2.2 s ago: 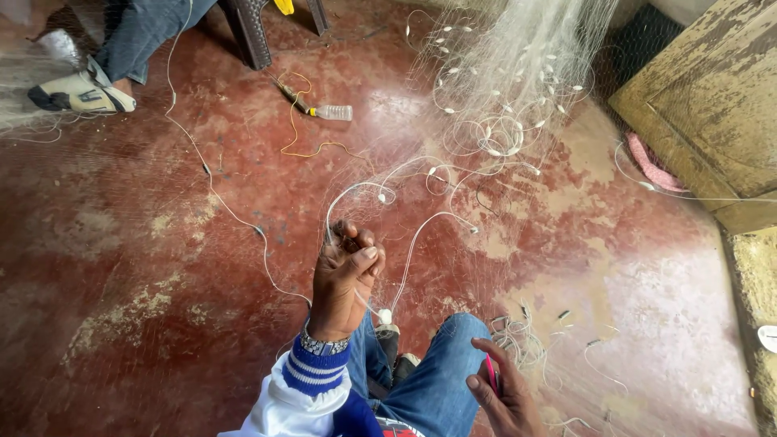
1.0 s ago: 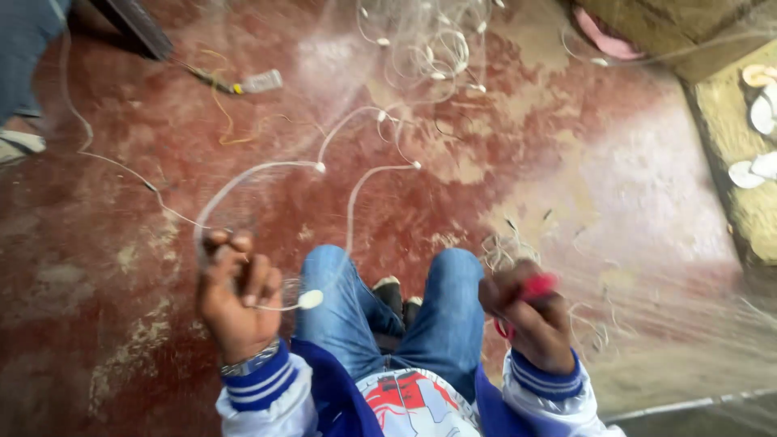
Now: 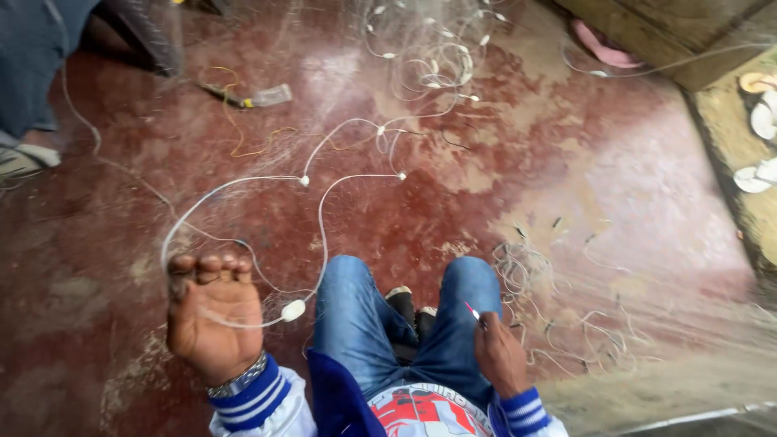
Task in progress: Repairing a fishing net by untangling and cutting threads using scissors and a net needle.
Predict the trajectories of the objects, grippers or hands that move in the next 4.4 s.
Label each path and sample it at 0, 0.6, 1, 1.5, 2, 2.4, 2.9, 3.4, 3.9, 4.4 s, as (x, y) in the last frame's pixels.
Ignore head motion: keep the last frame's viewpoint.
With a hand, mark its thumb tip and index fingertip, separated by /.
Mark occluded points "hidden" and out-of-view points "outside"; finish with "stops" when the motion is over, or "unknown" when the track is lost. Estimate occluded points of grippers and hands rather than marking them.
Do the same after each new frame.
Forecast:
pink net needle: (474, 312) (477, 323) (435, 351) (414, 378) (410, 380) (412, 377) (418, 381) (410, 378) (428, 385) (428, 385)
fishing net with white cord and floats: (218, 218) (231, 222) (233, 224) (206, 239) (222, 240) (220, 239) (230, 241) (235, 237) (227, 220) (227, 230)
left hand: (191, 289)/(190, 266) (203, 285)/(205, 268) (203, 294)/(210, 269) (199, 300)/(203, 272) (209, 295)/(216, 268) (208, 296)/(215, 268) (216, 294)/(223, 265) (221, 294)/(228, 265) (213, 283)/(219, 255) (196, 307)/(199, 282)
right hand: (476, 327)/(481, 322) (475, 334)/(478, 330) (445, 368)/(444, 359) (420, 384)/(422, 378) (417, 384)/(417, 381) (421, 383)/(421, 381) (426, 384)/(428, 382) (415, 382)/(420, 380) (427, 329)/(428, 294) (322, 253)/(321, 252)

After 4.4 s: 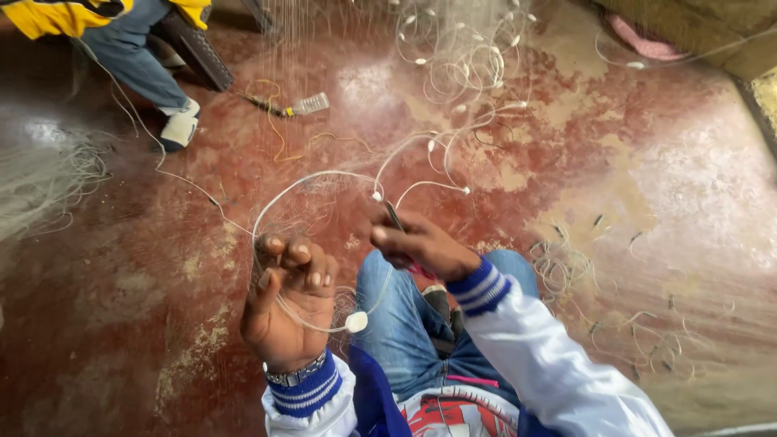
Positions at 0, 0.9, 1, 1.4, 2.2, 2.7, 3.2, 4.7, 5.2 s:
pink-handled scissors: (403, 237) (640, 386) (652, 373) (563, 336) (535, 349) (540, 349) (527, 323) (487, 339) (464, 301)
fishing net with white cord and floats: (303, 209) (467, 192) (467, 180) (434, 167) (485, 160) (466, 161) (433, 184) (336, 219) (337, 220)
left hand: (278, 277)/(279, 255) (457, 217)/(485, 213) (459, 218)/(474, 218) (395, 205)/(400, 208) (495, 208)/(460, 210) (470, 210)/(439, 221) (405, 224)/(396, 218) (361, 253)/(349, 269) (351, 255)/(341, 272)
right hand: (379, 238)/(376, 238) (641, 371)/(625, 368) (633, 373)/(616, 368) (544, 349)/(523, 328) (510, 362)/(485, 328) (516, 364)/(495, 324) (505, 333)/(491, 294) (516, 344)/(471, 314) (479, 339)/(446, 300)

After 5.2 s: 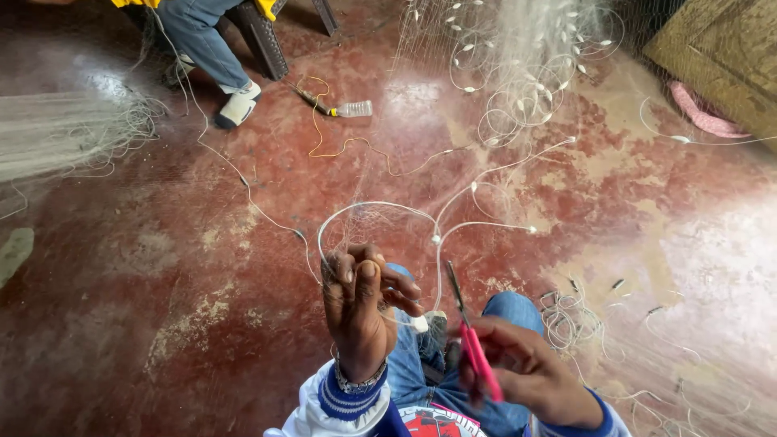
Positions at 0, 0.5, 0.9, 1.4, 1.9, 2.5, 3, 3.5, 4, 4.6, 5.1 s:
pink-handled scissors: (469, 334) (444, 290) (443, 286) (444, 291) (455, 287) (437, 298) (451, 297) (453, 287) (456, 317) (482, 319) (472, 314)
fishing net with white cord and floats: (364, 228) (356, 229) (357, 225) (353, 225) (354, 233) (379, 231) (355, 232) (354, 231) (391, 235) (379, 229) (392, 230)
left hand: (370, 265)/(356, 278) (376, 271)/(361, 283) (377, 272)/(361, 284) (378, 273)/(362, 285) (377, 271)/(360, 284) (373, 266)/(363, 278) (383, 276)/(365, 290) (393, 277)/(375, 292) (383, 265)/(368, 276) (398, 271)/(380, 277) (408, 281)/(389, 285)
right hand: (475, 374)/(451, 329) (449, 312)/(459, 276) (454, 304)/(460, 270) (453, 309)/(465, 273) (462, 306)/(470, 276) (445, 332)/(448, 287) (462, 315)/(476, 283) (467, 308)/(475, 279) (475, 336)/(483, 305) (491, 348)/(504, 308) (483, 336)/(491, 301)

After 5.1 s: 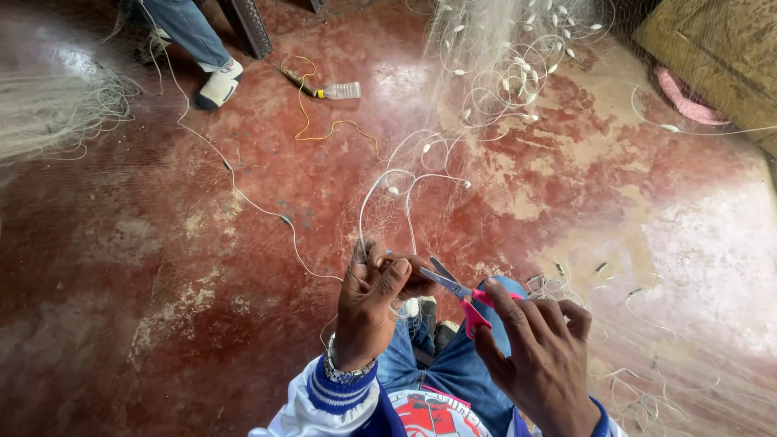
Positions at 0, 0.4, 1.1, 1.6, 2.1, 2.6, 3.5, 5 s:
pink-handled scissors: (467, 299) (467, 295) (694, 313) outside outside outside (674, 304) (503, 319)
fishing net with white cord and floats: (386, 214) (385, 213) (503, 170) (538, 166) (606, 178) (494, 153) (477, 145) (475, 173)
left hand: (403, 266)/(383, 270) (401, 262)/(383, 269) (491, 200)/(502, 207) (495, 192)/(498, 192) (574, 204)/(632, 216) (468, 178)/(477, 173) (460, 171)/(469, 172) (430, 204)/(443, 217)
right hand: (479, 320)/(488, 285) (479, 311)/(481, 284) (655, 353)/(654, 284) outside outside (726, 382)/(733, 316) (642, 339)/(639, 283) (532, 370)/(477, 333)

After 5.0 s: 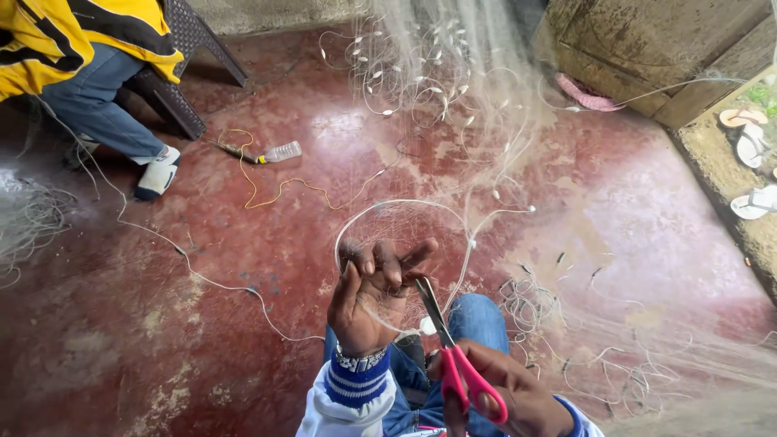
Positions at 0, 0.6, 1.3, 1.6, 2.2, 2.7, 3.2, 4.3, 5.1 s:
pink-handled scissors: (450, 354) (437, 342) (436, 323) (437, 324) (436, 329) (434, 320) (436, 314) (444, 225) (595, 320)
fishing net with white cord and floats: (388, 226) (367, 224) (377, 224) (388, 221) (399, 227) (396, 224) (394, 223) (352, 214) (440, 205)
left hand: (355, 264)/(369, 273) (358, 260)/(369, 269) (367, 264)/(380, 270) (367, 265)/(381, 272) (350, 256)/(365, 266) (370, 269)/(384, 273) (371, 267)/(386, 274) (302, 254)/(302, 247) (483, 242)/(442, 232)
right hand: (483, 400)/(433, 374) (469, 379)/(419, 359) (463, 361)/(416, 338) (461, 360)/(417, 339) (459, 368)/(418, 347) (463, 351)/(413, 339) (459, 347)/(415, 333) (444, 256)/(434, 218) (559, 350)/(570, 301)

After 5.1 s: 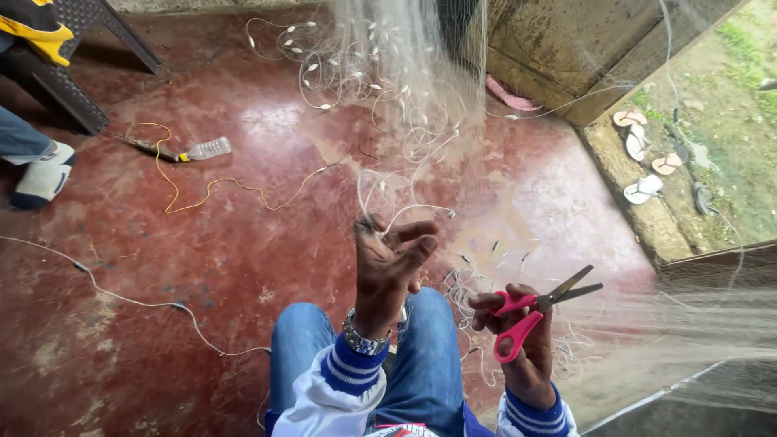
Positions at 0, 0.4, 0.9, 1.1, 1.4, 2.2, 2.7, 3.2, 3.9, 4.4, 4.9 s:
pink-handled scissors: (534, 310) (523, 314) (515, 312) (511, 311) (506, 312) (508, 316) (509, 316) (517, 316) (512, 324) (503, 325) (525, 328)
fishing net with white cord and floats: (384, 206) (397, 207) (370, 219) (369, 222) (366, 230) (370, 232) (370, 233) (357, 229) (357, 219) (347, 221) (373, 221)
left hand: (428, 241)/(387, 234) (447, 250)/(409, 241) (398, 254)/(374, 252) (396, 261)/(375, 257) (393, 271)/(376, 264) (410, 289)/(380, 267) (391, 279)/(372, 264) (373, 270)/(357, 260) (359, 261)/(340, 258) (342, 260)/(327, 262) (380, 267)/(356, 257)
right hand: (505, 342)/(511, 293) (497, 348)/(502, 298) (490, 346)/(494, 298) (486, 345)/(491, 297) (483, 346)/(486, 298) (483, 349)/(486, 299) (485, 349)/(487, 299) (492, 347)/(496, 298) (487, 356)/(491, 303) (481, 362)/(486, 305) (502, 362)/(507, 306)

